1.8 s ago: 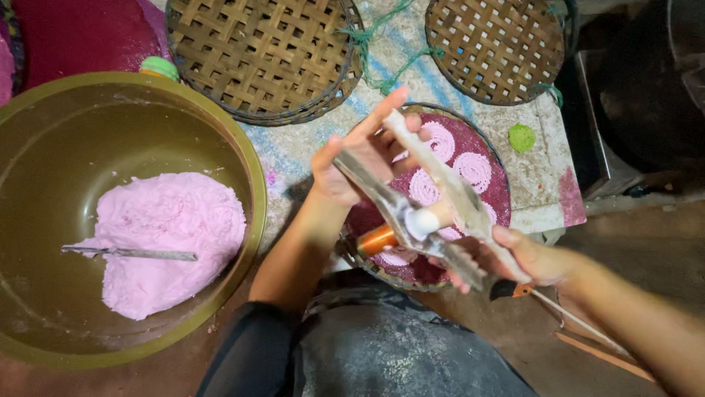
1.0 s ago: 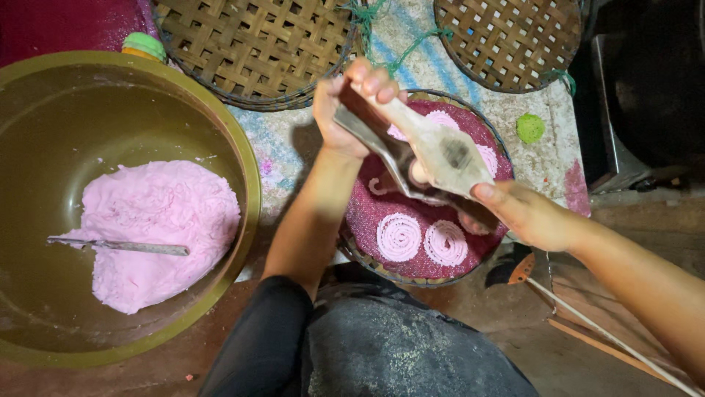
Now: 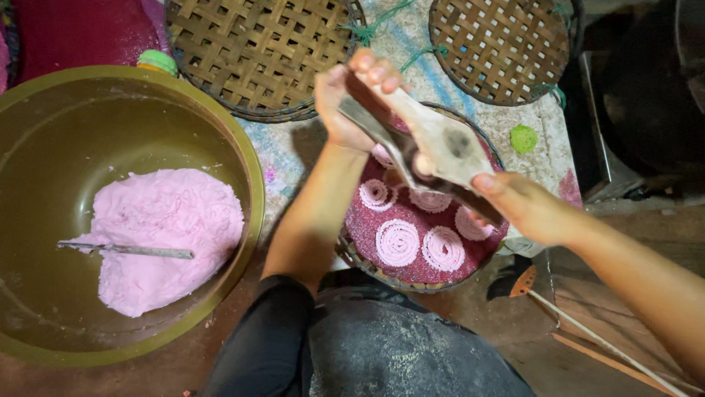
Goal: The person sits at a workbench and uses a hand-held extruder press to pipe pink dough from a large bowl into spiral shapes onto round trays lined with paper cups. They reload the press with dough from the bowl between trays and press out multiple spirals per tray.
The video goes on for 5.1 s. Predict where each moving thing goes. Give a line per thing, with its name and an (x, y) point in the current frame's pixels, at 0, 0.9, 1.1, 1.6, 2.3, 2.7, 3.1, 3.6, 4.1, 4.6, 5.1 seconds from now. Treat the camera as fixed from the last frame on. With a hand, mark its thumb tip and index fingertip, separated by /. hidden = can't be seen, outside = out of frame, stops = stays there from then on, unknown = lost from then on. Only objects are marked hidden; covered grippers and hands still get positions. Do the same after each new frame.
wooden press handle with white plunger: (448, 146) (450, 134) (432, 129) (416, 133) (504, 190) (575, 210) (579, 206) (592, 208) (533, 186) (545, 174) (545, 174)
press handle with orange barrel: (410, 165) (409, 148) (395, 146) (379, 138) (450, 174) (510, 189) (519, 188) (534, 189) (542, 179) (527, 164) (527, 164)
dark red liner with dough spirals: (427, 201) (427, 201) (427, 201) (427, 201) (427, 201) (427, 201) (427, 201) (427, 201) (427, 201) (425, 190) (412, 186)
left hand: (337, 65)/(360, 70) (346, 41)/(369, 48) (321, 25)/(350, 36) (354, 163)/(345, 136) (366, 214)/(367, 204) (344, 234)/(362, 213) (337, 236)/(349, 216) (348, 229)/(365, 212) (341, 188)/(333, 182) (346, 179)/(333, 171) (343, 168)/(334, 166)
right hand: (482, 176)/(473, 216) (479, 165)/(459, 186) (466, 162)/(453, 193) (450, 168)/(432, 185) (505, 234)/(455, 213) (551, 260)/(503, 220) (558, 254)/(505, 218) (568, 252)/(524, 225) (517, 207)/(560, 208) (500, 173)/(505, 165) (502, 164)/(502, 164)

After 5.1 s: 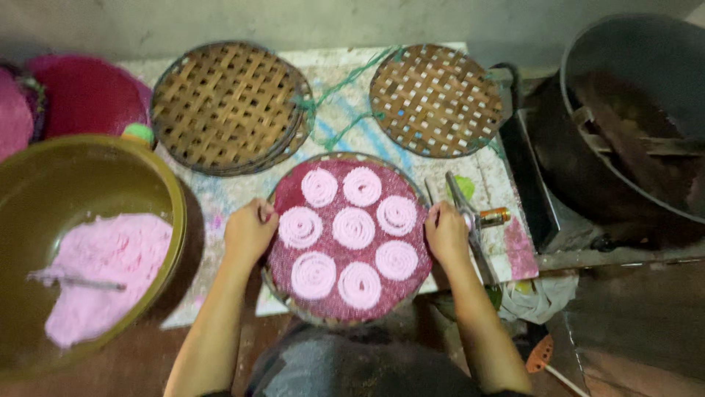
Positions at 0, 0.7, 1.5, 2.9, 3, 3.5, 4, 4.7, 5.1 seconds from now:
dark red liner with dough spirals: (349, 232) (424, 108) (439, 97) stops
large woven bamboo tray: (346, 240) (346, 240) (348, 221) (360, 216) stops
stack of multicoloured cups: (138, 135) (138, 135) (138, 135) (138, 135) (138, 135) (138, 135) (180, 130) (241, 123) (244, 128)
dark blue cup: hidden hidden hidden hidden hidden hidden hidden (252, 115) (301, 100)
left hand: (276, 214)/(269, 212) (360, 63)/(365, 53) (281, 173)/(267, 150) (39, 154)/outside (35, 154)/(3, 144) outside outside outside outside
right hand: (432, 210)/(433, 210) (509, 74)/(514, 60) (438, 230)/(452, 211) (429, 188)/(446, 178) (432, 181)/(449, 169) (161, 152)/(139, 115) (93, 152)/(73, 140) (233, 99)/(228, 97) (290, 86)/(282, 85)

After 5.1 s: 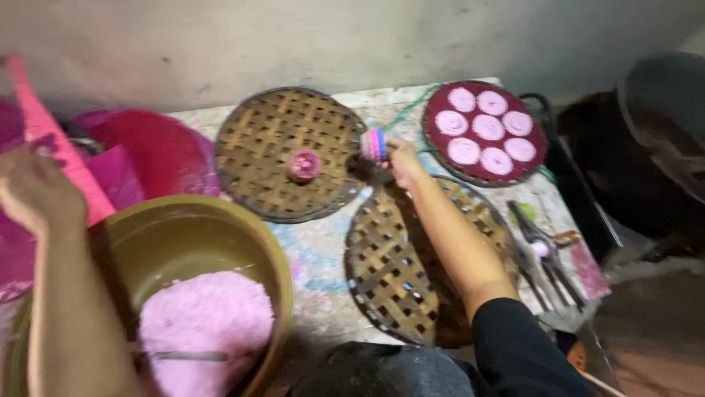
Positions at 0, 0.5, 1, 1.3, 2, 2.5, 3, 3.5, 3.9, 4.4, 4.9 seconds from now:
wooden press handle with white plunger: (524, 262) (524, 262) (524, 262) (524, 262) (524, 262) (524, 262) (524, 262) (555, 255) (484, 272) (459, 250) (448, 248)
press handle with orange barrel: (549, 247) (549, 247) (549, 247) (549, 247) (549, 247) (549, 247) (549, 247) (565, 253) (456, 296) (437, 278) (427, 271)
large woven bamboo tray: (432, 262) (432, 262) (432, 262) (432, 262) (432, 262) (432, 262) (432, 262) (443, 250) stops
pink mesh liner: (55, 149) (263, 162) (334, 166) (313, 235) (399, 248) (437, 239) (448, 248) stops
dark blue cup: (378, 144) (483, 167) (449, 91) (501, 89) (524, 101) stops
left hand: (41, 140)/(49, 138) (248, 190)/(249, 184) (318, 258)/(319, 238) (277, 264)/(277, 246) (443, 306)/(453, 285) (492, 305)/(498, 280) (439, 302)/(400, 288) (396, 283)/(363, 256) (376, 229)/(412, 196) (362, 219)/(376, 224) (343, 215)/(363, 225)
right hand: (374, 133)/(366, 132) (493, 158)/(491, 152) (458, 84)/(457, 85) (512, 82)/(508, 83) (538, 88)/(546, 85) (532, 148)/(533, 141) (544, 281)/(580, 236) (561, 297)/(586, 274) (534, 294)/(504, 311) (498, 263)/(505, 303) (481, 267)/(488, 284)

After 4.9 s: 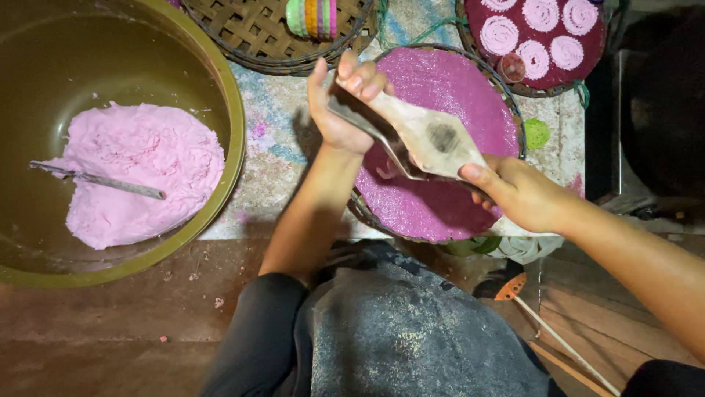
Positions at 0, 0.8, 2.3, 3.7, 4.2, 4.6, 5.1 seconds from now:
wooden press handle with white plunger: (435, 138) (448, 144) (474, 135) (447, 113) (414, 88) (432, 81) (449, 70)
press handle with orange barrel: (403, 161) (411, 167) (437, 152) (409, 138) (389, 114) (401, 111) (420, 102)
left hand: (316, 60)/(339, 81) (310, 59)/(345, 78) (394, 83)/(418, 87) (346, 25)/(383, 27) outside/(340, 23) outside/(343, 14) outside/(356, 2)
right hand: (465, 168)/(466, 192) (485, 172)/(492, 213) (509, 165)/(504, 195) (486, 135)/(475, 179) (447, 106)/(445, 126) (470, 99)/(468, 127) (486, 90)/(479, 117)

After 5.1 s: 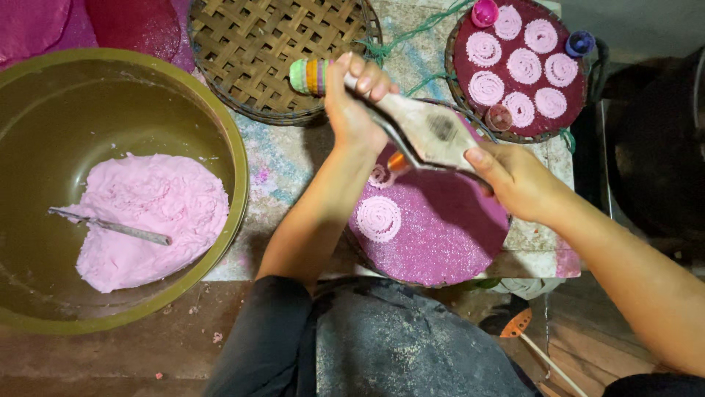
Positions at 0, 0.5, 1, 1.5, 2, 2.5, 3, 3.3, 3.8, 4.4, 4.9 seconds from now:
wooden press handle with white plunger: (435, 130) (435, 132) (424, 143) (395, 135) (449, 132) (456, 157) (460, 139) (475, 134) (490, 171) (513, 181) (514, 184)
press handle with orange barrel: (410, 157) (412, 158) (400, 166) (376, 158) (424, 152) (431, 176) (437, 154) (452, 148) (468, 176) (491, 184) (492, 185)
left hand: (341, 55)/(350, 74) (347, 58)/(355, 79) (341, 70)/(346, 90) (319, 55)/(325, 77) (364, 39)/(386, 60) (388, 140)/(405, 131) (420, 170)/(422, 140) (408, 154)/(416, 148) (387, 147)/(397, 147) (381, 148)/(386, 151) (387, 149)/(392, 152)
right hand: (469, 150)/(466, 170) (469, 151)/(468, 171) (458, 161)/(457, 184) (432, 156)/(431, 174) (481, 157)/(482, 182) (493, 186)/(495, 215) (488, 169)/(477, 188) (491, 163)/(478, 187) (507, 206)/(478, 219) (524, 219)/(491, 227) (524, 221)/(491, 227)

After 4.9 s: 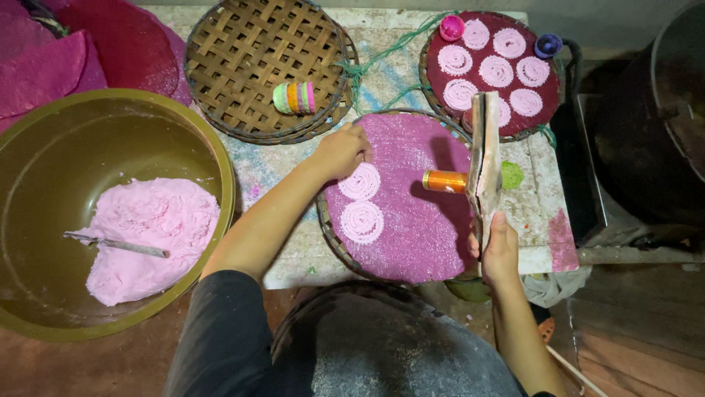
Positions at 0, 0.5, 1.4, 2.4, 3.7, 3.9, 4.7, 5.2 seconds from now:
wooden press handle with white plunger: (490, 179) (469, 155) (209, 301) (19, 185) outside outside (84, 197) (92, 190)
press handle with orange barrel: (470, 182) (448, 166) (23, 265) (71, 252) outside outside (67, 255) (60, 243)
flat dough stick: (118, 244) (118, 244) (118, 244) (118, 244) (143, 258) (146, 259) (88, 247) (66, 234)
left hand: (366, 156)/(371, 158) (374, 162)/(383, 120) (78, 303)/(103, 273) (102, 251)/(79, 233) (12, 261)/outside outside (90, 242)/(68, 217) (88, 236)/(70, 204)
right hand: (504, 213)/(474, 223) (483, 200)/(474, 208) (241, 274)/(242, 245) (81, 219)/(56, 208) (144, 235)/(150, 229) (155, 262)/(142, 260) (101, 239)/(72, 233) (57, 239)/(42, 232)

